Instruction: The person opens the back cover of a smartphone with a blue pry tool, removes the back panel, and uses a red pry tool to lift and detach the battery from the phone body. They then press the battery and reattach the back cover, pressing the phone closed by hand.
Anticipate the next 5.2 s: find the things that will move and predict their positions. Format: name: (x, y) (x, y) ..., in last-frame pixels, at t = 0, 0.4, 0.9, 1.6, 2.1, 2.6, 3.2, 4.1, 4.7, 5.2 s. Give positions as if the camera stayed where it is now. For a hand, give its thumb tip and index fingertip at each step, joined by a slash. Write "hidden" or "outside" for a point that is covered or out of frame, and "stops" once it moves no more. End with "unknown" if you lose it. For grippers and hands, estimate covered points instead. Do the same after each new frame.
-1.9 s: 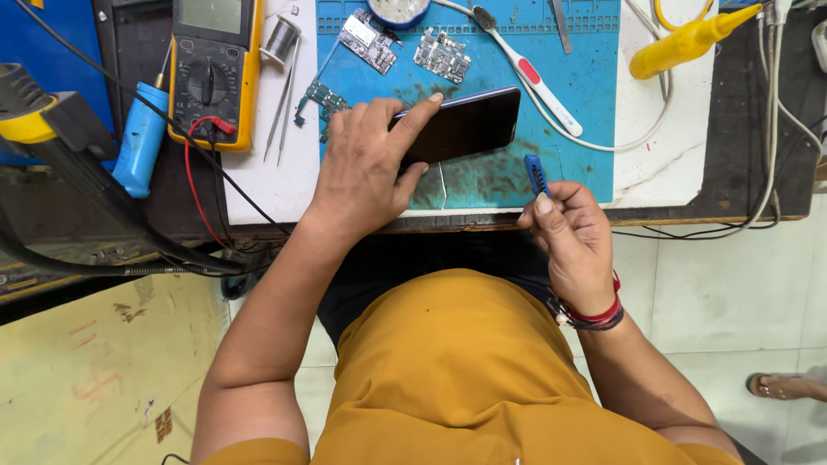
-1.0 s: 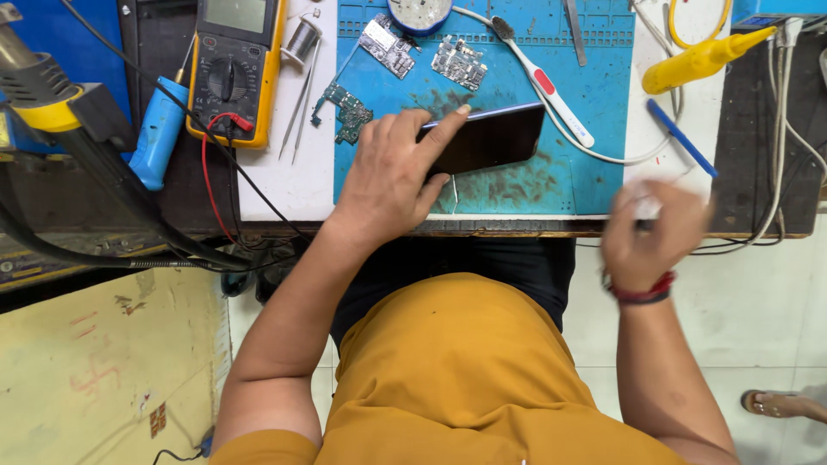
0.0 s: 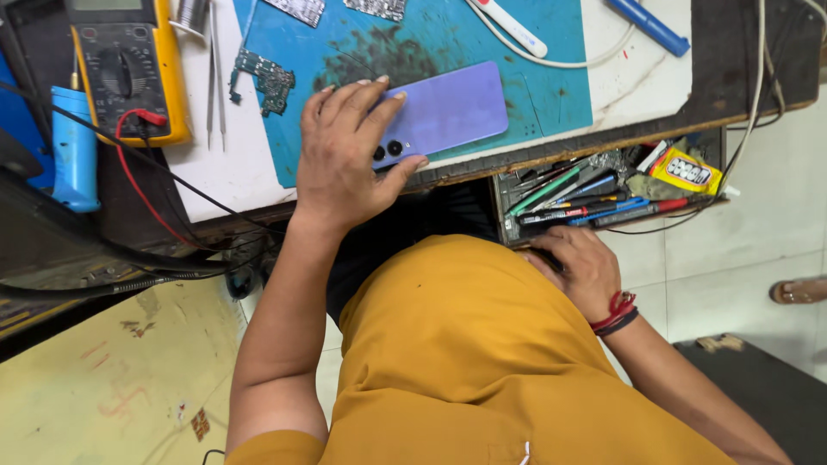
dark blue utility cutter: (646, 22) (646, 22) (646, 22) (659, 34) (633, 150) hidden hidden hidden hidden hidden
bright blue cutter pry tool: (610, 212) (610, 212) (605, 210) (604, 203) (697, 219) (682, 144) (577, 129) (448, 155) (469, 161) (492, 186)
tool drawer: (610, 187) (610, 188) (610, 188) (610, 188) (610, 188) (617, 186) (646, 149) (609, 158) stops
left hand: (420, 160)/(395, 100) (418, 162)/(395, 98) (420, 154)/(385, 84) (644, 28)/(635, 18) (604, 164)/(624, 144) (572, 229)/(586, 196) (589, 201)/(589, 187) (454, 156)/(460, 139) (440, 155)/(456, 143) (414, 155)/(460, 148)
right hand: (528, 258)/(538, 245) (618, 207)/(621, 203) (631, 212)/(637, 195) (633, 200)/(638, 189) (713, 194)/(716, 181) (700, 166)/(694, 137) (554, 140)/(560, 108) (488, 173)/(483, 187) (503, 176)/(497, 160) (521, 199)/(522, 184)

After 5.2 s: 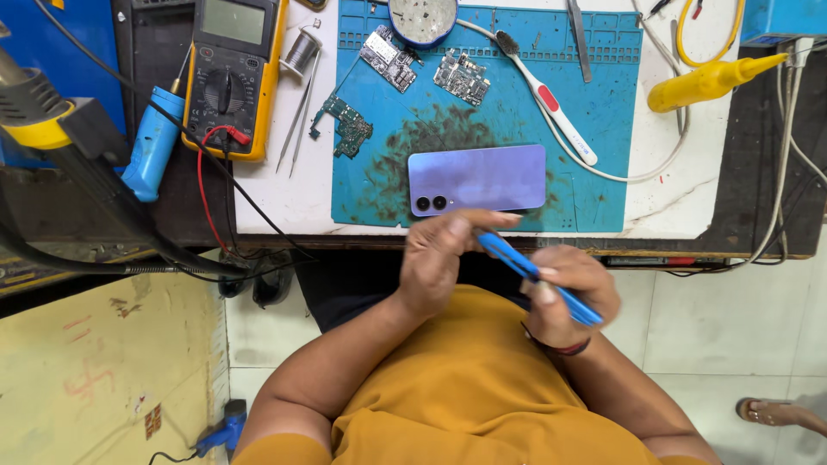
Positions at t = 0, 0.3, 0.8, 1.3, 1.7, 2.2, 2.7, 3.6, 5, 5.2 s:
bright blue cutter pry tool: (536, 276) (611, 211) (592, 207) (588, 209) (619, 179) (623, 170) (621, 174) (545, 177) (540, 202) (537, 190)
left hand: (459, 220)/(500, 223) (436, 195)/(454, 160) (488, 223)/(463, 124) (490, 221)/(464, 125) (492, 217)/(465, 130) (497, 227)/(476, 131) (488, 230)/(468, 139) (485, 227)/(466, 139) (485, 218)/(463, 135) (488, 212)/(457, 131)
right hand: (547, 283)/(550, 270) (601, 196)/(607, 196) (559, 175)/(566, 163) (557, 176)/(564, 163) (574, 162)/(571, 150) (588, 161)/(574, 152) (587, 168)/(571, 160) (519, 231)/(562, 172) (517, 212)/(565, 203) (516, 200)/(559, 195)

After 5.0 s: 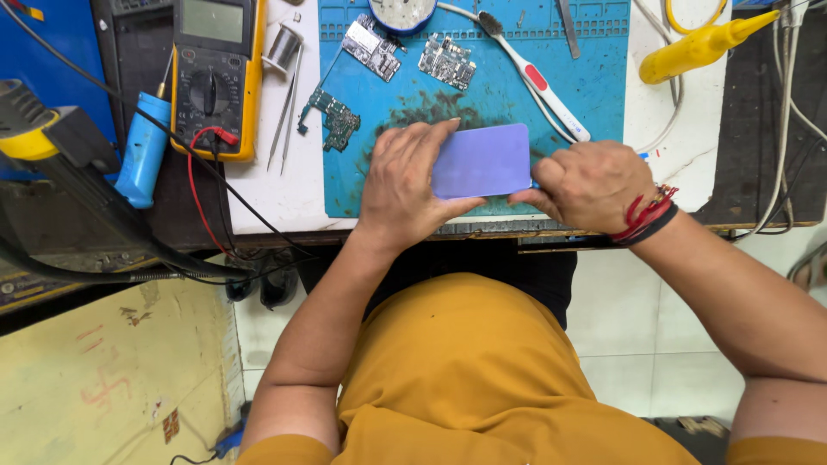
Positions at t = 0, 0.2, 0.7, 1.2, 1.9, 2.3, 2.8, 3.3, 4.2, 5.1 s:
purple smartphone: (469, 163) (466, 154) (474, 125) (470, 127) (462, 142) (468, 133) (458, 119) (466, 151) (468, 172) (441, 150)
purple phone back cover: (469, 163) (466, 154) (480, 125) (460, 128) hidden hidden (445, 137) (469, 152) (454, 213) (484, 257)
bright blue cutter pry tool: (536, 185) (533, 173) (538, 130) (527, 143) (535, 104) (568, 92) stops
left hand: (481, 204)/(453, 121) (483, 198)/(446, 118) (524, 149)/(489, 73) (511, 151)/(494, 129) (496, 152)/(458, 144) (466, 133)/(453, 131) (475, 134)/(442, 97) (419, 104)/(503, 115) (451, 96)/(512, 134) (403, 53)/(484, 99)
right hand: (514, 197)/(561, 184) (512, 184)/(555, 176) (539, 145)/(544, 120) (563, 182)/(530, 113) (540, 117)/(522, 86) (490, 155)/(495, 139) (461, 129)/(485, 121) (497, 109)/(512, 96) (482, 195)/(503, 187) (526, 272)/(520, 267)

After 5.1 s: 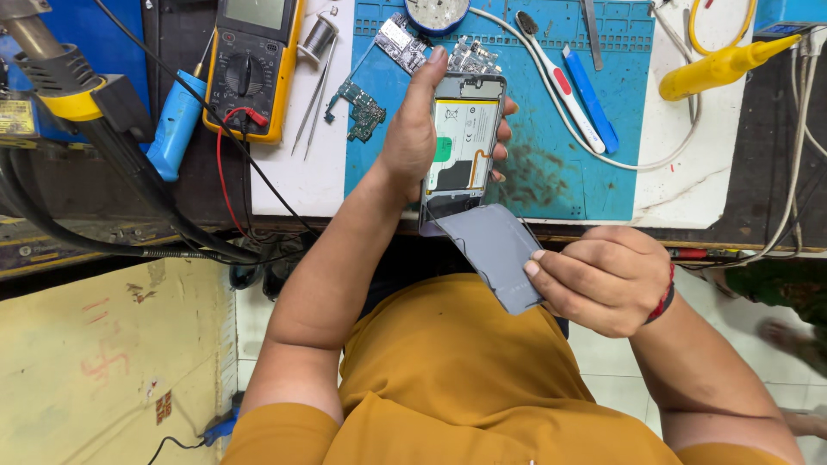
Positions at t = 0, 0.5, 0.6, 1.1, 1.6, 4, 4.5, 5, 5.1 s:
purple smartphone: (461, 149) (444, 121) (430, 105) (380, 84) (371, 106) (486, 161) (480, 163) stops
purple phone back cover: (496, 254) (492, 256) (489, 252) (559, 228) hidden (575, 13) stops
left hand: (433, 52)/(507, 102) (396, 26)/(482, 60) (379, 11)/(470, 41) outside/(404, 9) (297, 21)/(400, 37) (445, 140)/(438, 138) (433, 123)/(423, 127) (330, 116)/(344, 117) (329, 122)/(338, 134)
right hand: (536, 272)/(532, 266) (542, 277)/(534, 277) (542, 276)/(531, 277) (616, 268)/(619, 249) (740, 133)/(736, 118) unknown

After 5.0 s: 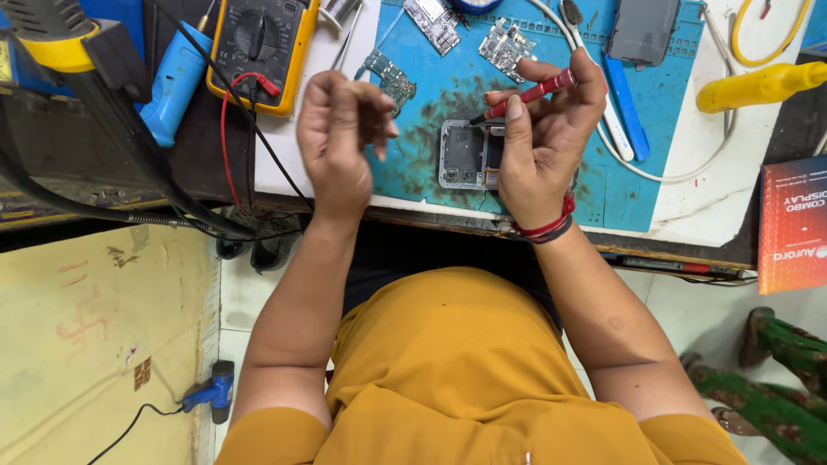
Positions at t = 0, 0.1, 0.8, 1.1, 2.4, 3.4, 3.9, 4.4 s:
red precision screwdriver: (527, 97) (526, 97) (473, 101) (480, 107) (499, 91) (536, 91) (546, 98) (517, 100)
left hand: (346, 91)/(360, 93) (345, 98)/(353, 111) (443, 127)/(423, 134) (448, 134)/(431, 138) (475, 178)/(461, 81) (480, 130)/(476, 116) (477, 129)/(477, 118) (465, 112)/(466, 98)
right hand: (513, 103)/(574, 64) (509, 104)/(570, 65) (465, 120)/(469, 96) (485, 98)/(494, 65) (506, 93)/(501, 67) (552, 89)/(590, 53) (552, 101)/(583, 71) (524, 97)/(536, 65)

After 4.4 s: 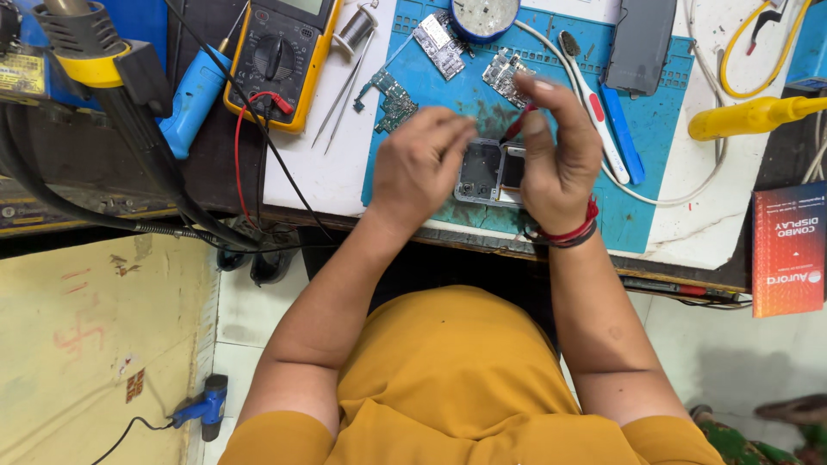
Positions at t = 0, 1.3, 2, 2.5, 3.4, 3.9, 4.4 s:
red precision screwdriver: (518, 124) (523, 119) (541, 160) (523, 170) (516, 148) (511, 157) (555, 144)
left hand: (468, 134)/(469, 121) (488, 216)/(492, 101) (481, 143)/(473, 141) (483, 141)/(472, 140) (483, 212)/(498, 114) (483, 213)/(494, 114) (486, 208)/(489, 123)
right hand: (524, 121)/(537, 92) (539, 118)/(543, 89) (557, 161)/(587, 138) (498, 175)/(521, 169) (521, 151)/(522, 131) (521, 155)/(526, 130) (563, 145)/(600, 119)

